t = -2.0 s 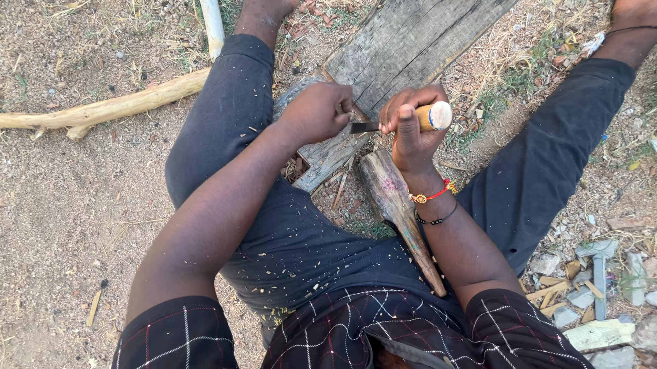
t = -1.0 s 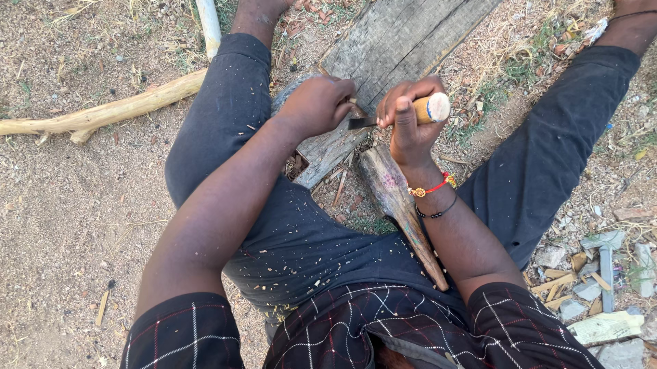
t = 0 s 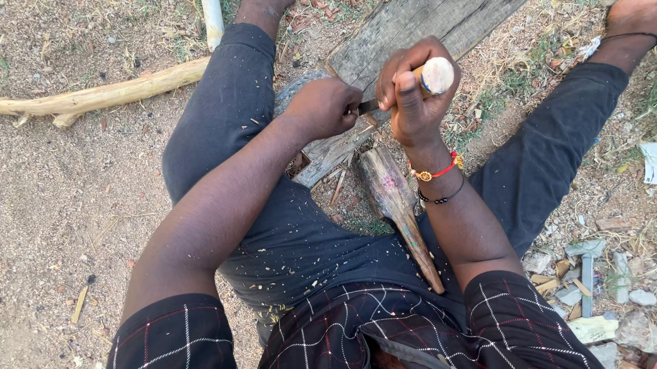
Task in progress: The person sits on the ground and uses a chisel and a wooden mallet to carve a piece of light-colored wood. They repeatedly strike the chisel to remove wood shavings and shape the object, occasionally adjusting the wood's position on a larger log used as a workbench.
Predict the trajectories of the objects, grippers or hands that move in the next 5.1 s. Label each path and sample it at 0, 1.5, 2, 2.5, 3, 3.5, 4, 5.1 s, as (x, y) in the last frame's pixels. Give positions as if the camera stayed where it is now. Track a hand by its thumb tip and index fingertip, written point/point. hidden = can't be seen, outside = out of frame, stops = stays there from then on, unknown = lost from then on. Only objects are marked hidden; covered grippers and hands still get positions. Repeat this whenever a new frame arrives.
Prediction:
wooden-handled chisel: (407, 89) (404, 83) (407, 79) (405, 86) (414, 83) (385, 85) (411, 94) (409, 99)
small light wooden peg: (355, 112) hidden hidden hidden hidden hidden (356, 90) (373, 63)
left hand: (349, 115)/(347, 109) (355, 109)/(355, 103) (357, 108)/(357, 102) (359, 108)/(357, 103) (358, 100)/(356, 99) (355, 107)/(359, 100) (354, 86)/(353, 86) (361, 62)/(366, 56)
right hand: (407, 80)/(404, 78) (400, 87)/(398, 72) (401, 79)/(400, 65) (402, 83)/(403, 71) (414, 74)/(417, 69) (366, 77)/(377, 73) (416, 85)/(410, 81) (379, 78)/(390, 74)

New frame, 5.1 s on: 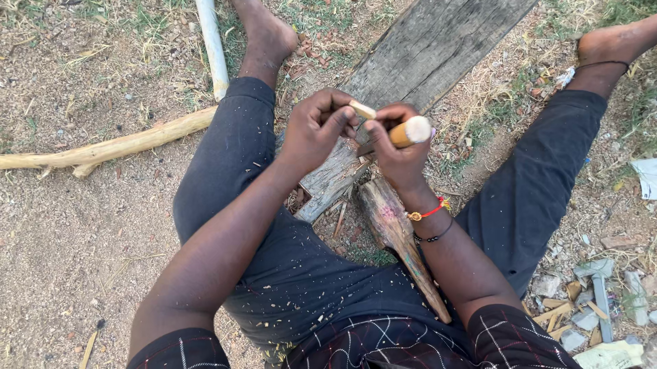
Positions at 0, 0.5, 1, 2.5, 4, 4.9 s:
wooden-handled chisel: (396, 138) (401, 133) (395, 134) (393, 130) (377, 117) (406, 115)
small light wooden peg: (361, 109) (371, 118) (371, 121) (349, 146) hidden (354, 144)
left hand: (351, 109)/(355, 104) (370, 131)/(364, 116) (371, 130)/(363, 117) (343, 151)/(345, 149) (350, 153)/(346, 150) (349, 146)/(351, 138)
right hand: (368, 122)/(377, 118) (378, 117)/(380, 110) (373, 121)/(371, 114) (380, 125)/(386, 123) (356, 116)/(364, 119) (400, 106)/(395, 107)

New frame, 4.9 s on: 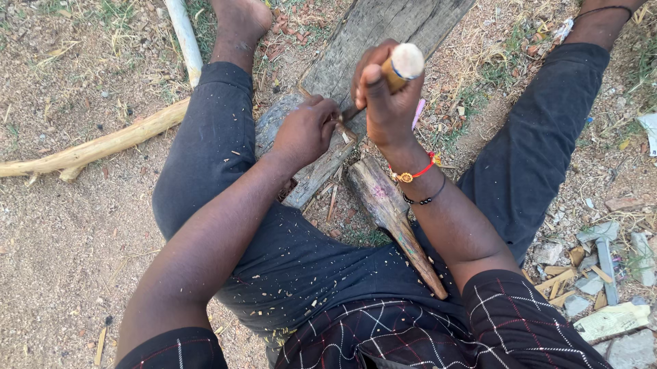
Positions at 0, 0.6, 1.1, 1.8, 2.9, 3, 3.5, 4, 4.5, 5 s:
wooden-handled chisel: (382, 84) (362, 70) (363, 72) (362, 90) (374, 94) (360, 86) (360, 75) (375, 79) (360, 77) (359, 82)
right hand: (373, 74)/(371, 76) (341, 60)/(344, 66) (339, 64)/(343, 69) (348, 85)/(351, 85) (352, 100)/(356, 94) (331, 77)/(342, 83) (334, 67)/(341, 71) (360, 72)/(363, 71) (337, 62)/(345, 68) (335, 76)/(344, 77)

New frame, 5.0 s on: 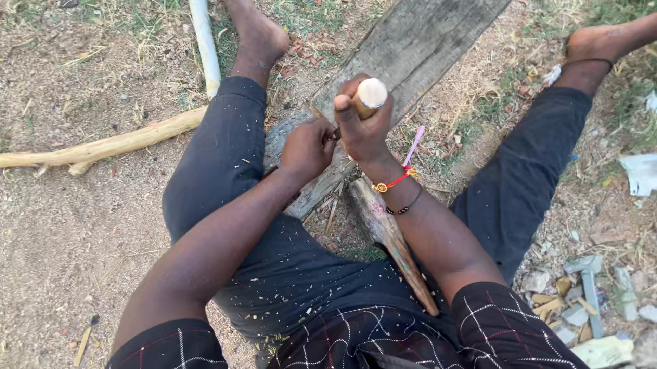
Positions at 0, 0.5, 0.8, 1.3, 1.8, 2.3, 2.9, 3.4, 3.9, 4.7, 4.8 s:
wooden-handled chisel: (359, 110) (440, 111) (401, 140) (387, 138) (387, 141) (387, 143) (387, 135) (374, 138) (380, 134) (392, 129) (393, 128)
small light wooden peg: hidden (338, 129) (345, 127) (351, 122) (353, 123) (356, 123) (347, 116) (343, 131) (340, 144) (347, 156) (348, 155)
small tan wooden peg: hidden hidden hidden hidden hidden hidden (358, 119) (349, 148) (352, 153) stops
left hand: (332, 139)/(329, 136) (340, 133)/(334, 130) (352, 135)/(346, 128) (354, 130)/(351, 123) (359, 132)/(347, 124) (360, 133)/(348, 125) (347, 113)/(347, 111) (325, 135)/(323, 126) (327, 136)/(327, 127) (336, 150)/(344, 142) (336, 149)/(343, 141)
right hand: (338, 102)/(346, 104) (440, 103)/(425, 108) (374, 125)/(378, 125) (359, 129)/(360, 123) (358, 132)/(361, 122) (360, 133)/(364, 123) (361, 127)/(363, 121) (347, 135)/(349, 133) (352, 128)/(355, 126) (366, 118)/(369, 121) (367, 118)/(369, 120)

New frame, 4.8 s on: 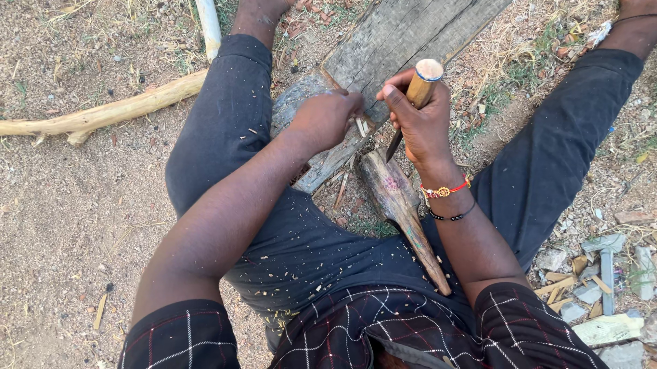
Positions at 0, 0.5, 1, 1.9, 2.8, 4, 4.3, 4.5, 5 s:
wooden-handled chisel: (415, 99) (422, 103) (420, 103) (349, 66) (348, 74) (326, 90) (340, 84) (349, 80) (368, 71)
left hand: (347, 121)/(356, 112) (331, 123)/(334, 110) (328, 121)/(331, 110) (340, 117)/(334, 108) (341, 116)/(337, 100) (341, 118)/(348, 104) (340, 115)/(349, 96) (337, 117)/(345, 107) (348, 122)/(347, 109)
right hand: (385, 86)/(387, 89) (394, 85)/(400, 83) (395, 88)/(401, 84) (332, 56)/(349, 36) (325, 74)/(340, 56) (268, 75)/(288, 62) (279, 81)/(307, 82) (274, 68)/(298, 66) (416, 82)/(429, 41)

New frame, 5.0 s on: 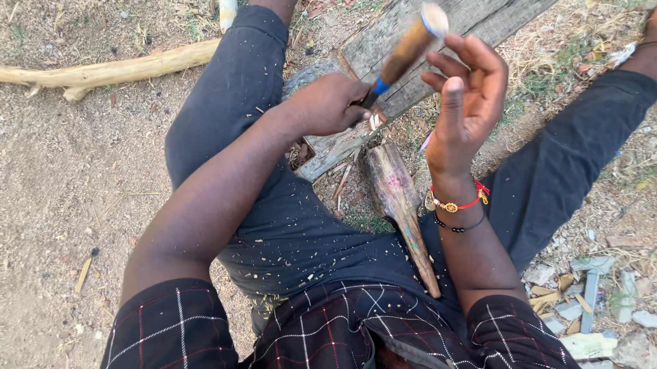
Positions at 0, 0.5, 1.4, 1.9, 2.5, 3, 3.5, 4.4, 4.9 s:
wooden-handled chisel: (395, 67) (439, 65) (359, 62) (362, 60) (364, 63) (365, 62) (366, 62) (355, 86) (349, 46)
left hand: (368, 116)/(368, 103) (338, 109)/(342, 93) (358, 113)/(363, 100) (347, 106)/(345, 103) (346, 106)/(346, 103) (344, 106)/(346, 103) (346, 107)/(345, 104) (357, 106)/(362, 84) (348, 85)/(330, 84)
right hand: (453, 81)/(469, 41) (433, 78)/(444, 48) (357, 82)/(365, 51) (357, 77)/(366, 44) (360, 79)/(365, 51) (360, 78)/(368, 51) (362, 78)/(370, 51) (306, 43)/(323, 41) (360, 103)/(358, 96)

